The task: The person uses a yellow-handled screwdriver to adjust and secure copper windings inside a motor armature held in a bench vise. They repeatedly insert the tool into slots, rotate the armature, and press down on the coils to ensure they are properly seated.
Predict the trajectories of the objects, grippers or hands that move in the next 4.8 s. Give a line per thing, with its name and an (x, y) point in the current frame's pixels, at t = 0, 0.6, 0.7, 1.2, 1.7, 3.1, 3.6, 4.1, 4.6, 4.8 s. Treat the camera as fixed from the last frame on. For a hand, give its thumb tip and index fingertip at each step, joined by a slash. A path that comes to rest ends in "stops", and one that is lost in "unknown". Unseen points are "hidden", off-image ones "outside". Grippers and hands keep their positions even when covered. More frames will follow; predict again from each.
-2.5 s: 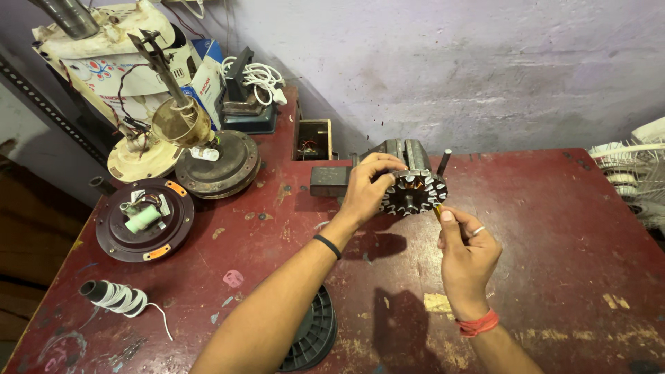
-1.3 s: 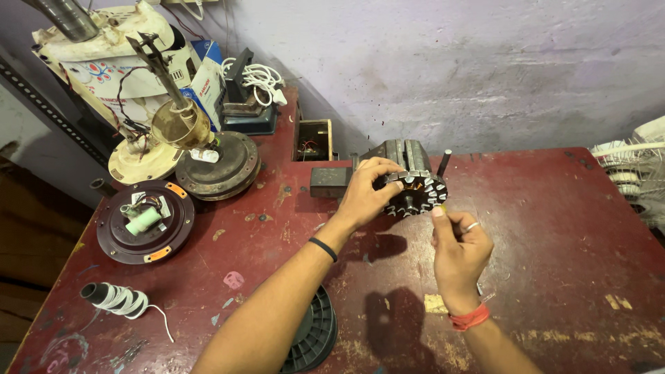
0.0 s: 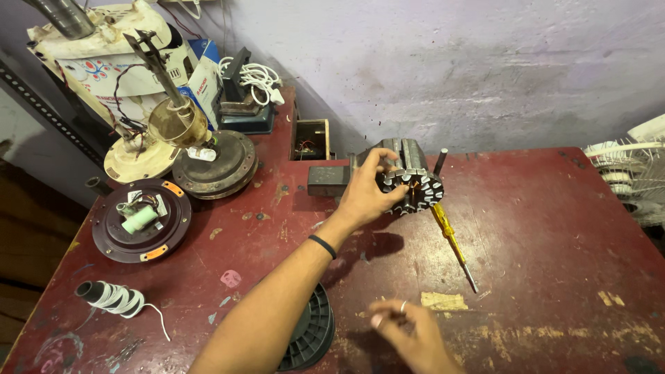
yellow-handled screwdriver: (451, 239) hidden hidden hidden hidden (501, 234) (493, 181) (470, 190) (446, 161) (453, 166)
left hand: (405, 189)/(394, 158) (403, 186)/(393, 160) (399, 186)/(392, 162) (399, 183)/(394, 161) (399, 188)/(394, 164) (406, 193)/(398, 166) stops
right hand: (379, 321)/(372, 309) (417, 189)/(413, 195) (415, 187)/(411, 194) (413, 187)/(414, 194) (415, 186)/(416, 194) (470, 248)/(468, 243) (443, 181)/(447, 177) (427, 182)/(433, 181) (415, 172)/(416, 174) (415, 174)/(416, 174)

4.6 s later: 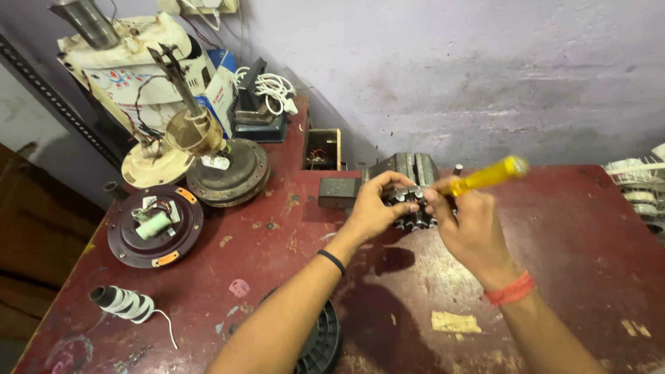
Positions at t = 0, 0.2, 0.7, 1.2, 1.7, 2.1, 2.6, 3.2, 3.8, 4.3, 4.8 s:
yellow-handled screwdriver: (462, 184) (469, 189) (486, 186) (499, 213) (497, 215) (497, 215) (485, 229) (507, 223) (457, 177) (433, 147) (451, 154)
right hand: (429, 191)/(430, 193) (429, 194)/(430, 193) (438, 188)/(440, 189) (450, 202)/(448, 198) (449, 200)/(445, 198) (452, 200)/(448, 198) (442, 213)/(439, 207) (460, 212)/(457, 206) (427, 190)/(430, 191) (420, 173)/(424, 176) (423, 178)/(429, 181)

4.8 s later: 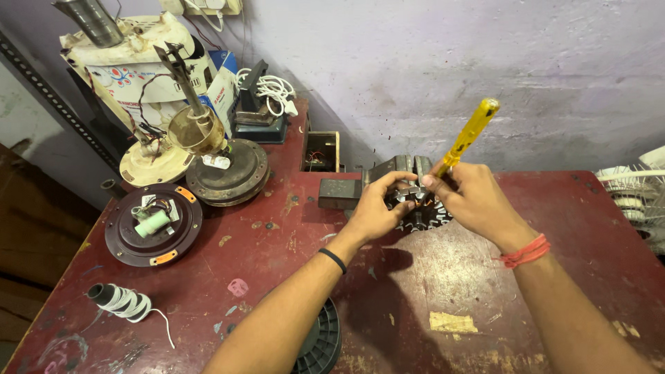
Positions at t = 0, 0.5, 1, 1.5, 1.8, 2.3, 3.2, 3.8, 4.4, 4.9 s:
yellow-handled screwdriver: (454, 156) (433, 149) (474, 182) (511, 190) (505, 250) (470, 281) (447, 286) stops
thin copper wire: hidden hidden hidden hidden hidden hidden (414, 259) (431, 198) (427, 202) (439, 206)
left hand: (414, 206)/(415, 179) (413, 207)/(412, 178) (419, 205)/(417, 177) (415, 203)/(415, 176) (414, 204)/(412, 175) (400, 204)/(415, 176) (400, 221)/(428, 213) (421, 213)/(414, 191) (407, 207)/(419, 182) (402, 206)/(415, 185)
right hand: (425, 180)/(430, 183) (414, 175)/(423, 179) (436, 195)/(438, 196) (463, 192)/(457, 195) (483, 258)/(481, 271) (466, 290)/(476, 307) (421, 268)/(416, 266) (435, 193)/(437, 188) (434, 202)/(438, 200) (445, 208)/(449, 203)

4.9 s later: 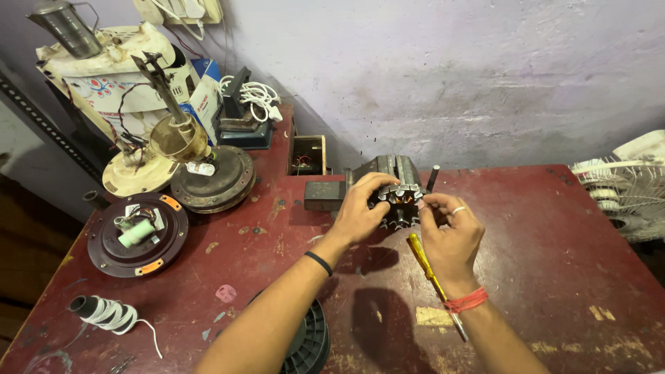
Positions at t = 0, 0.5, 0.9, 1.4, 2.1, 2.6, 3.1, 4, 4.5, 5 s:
thin copper wire: (417, 202) (413, 214) (406, 243) hidden hidden hidden hidden (388, 243) (392, 241) (411, 248)
left hand: (383, 204)/(394, 183) (384, 206)/(390, 189) (390, 207)/(389, 191) (395, 205)/(392, 189) (383, 206)/(389, 193) (392, 203)/(397, 183) (391, 205)/(400, 186) (387, 216)/(414, 202) (383, 213)/(413, 192) (393, 217)/(404, 211)
right hand: (423, 204)/(426, 198) (419, 223)/(417, 213) (411, 257)/(409, 249) (407, 322)/(408, 313) (453, 276)/(453, 278) (450, 276)/(449, 276) (445, 278)/(446, 277) (400, 242)/(394, 240) (404, 239)/(399, 233) (424, 256)/(418, 252)

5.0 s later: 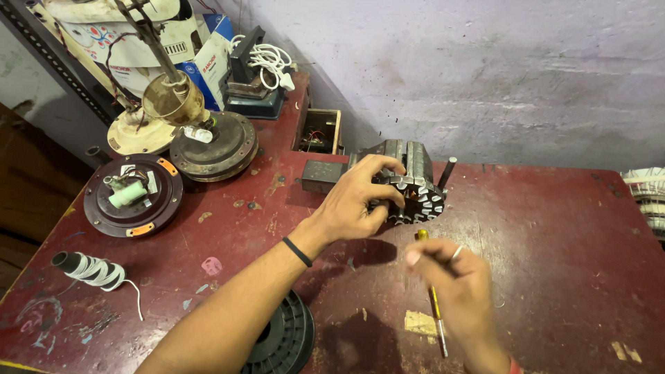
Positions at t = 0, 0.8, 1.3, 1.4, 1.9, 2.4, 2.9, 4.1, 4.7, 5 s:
black ribbed plastic spool: (266, 333) (266, 333) (266, 333) (266, 333) (266, 333) (266, 333) (245, 344) (239, 348) stops
thin copper wire: (400, 247) hidden hidden hidden hidden hidden hidden hidden hidden (417, 235)
left hand: (382, 210)/(396, 204) (372, 188)/(383, 170) (357, 170)/(365, 158) (354, 165)/(360, 156) (319, 346)/(354, 256) (295, 373)/(278, 269) (284, 371)/(260, 282) (407, 222)/(438, 195) (412, 227)/(413, 217) (410, 227)/(406, 217)
right hand: (413, 258)/(407, 253) (361, 287)/(359, 278) (356, 357)/(348, 346) (360, 357)/(356, 345) (376, 338)/(382, 330) (437, 315)/(436, 308) (452, 323)/(456, 316) outside/(436, 373) (435, 222)/(452, 205) (414, 248)/(416, 241)

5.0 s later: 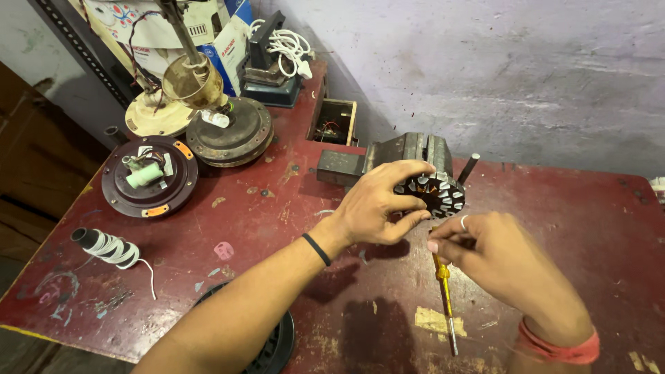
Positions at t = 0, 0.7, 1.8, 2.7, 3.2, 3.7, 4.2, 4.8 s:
thin copper wire: (429, 228) (428, 185) (434, 201) (426, 213) (426, 215) (421, 219) (426, 236) (438, 197)
left hand: (422, 219)/(419, 209) (409, 198)/(427, 177) (408, 192)/(414, 171) (405, 194)/(410, 176) (405, 192)/(410, 175) (412, 192)/(417, 168) (425, 214)/(424, 198) (417, 189)/(415, 175)
right hand: (426, 241)/(427, 233) (441, 181)/(450, 180) (448, 204)/(442, 184) (443, 228)/(431, 232) (440, 233)/(432, 240) (428, 240)/(423, 248) (439, 257)/(430, 257) (452, 196)/(454, 190)

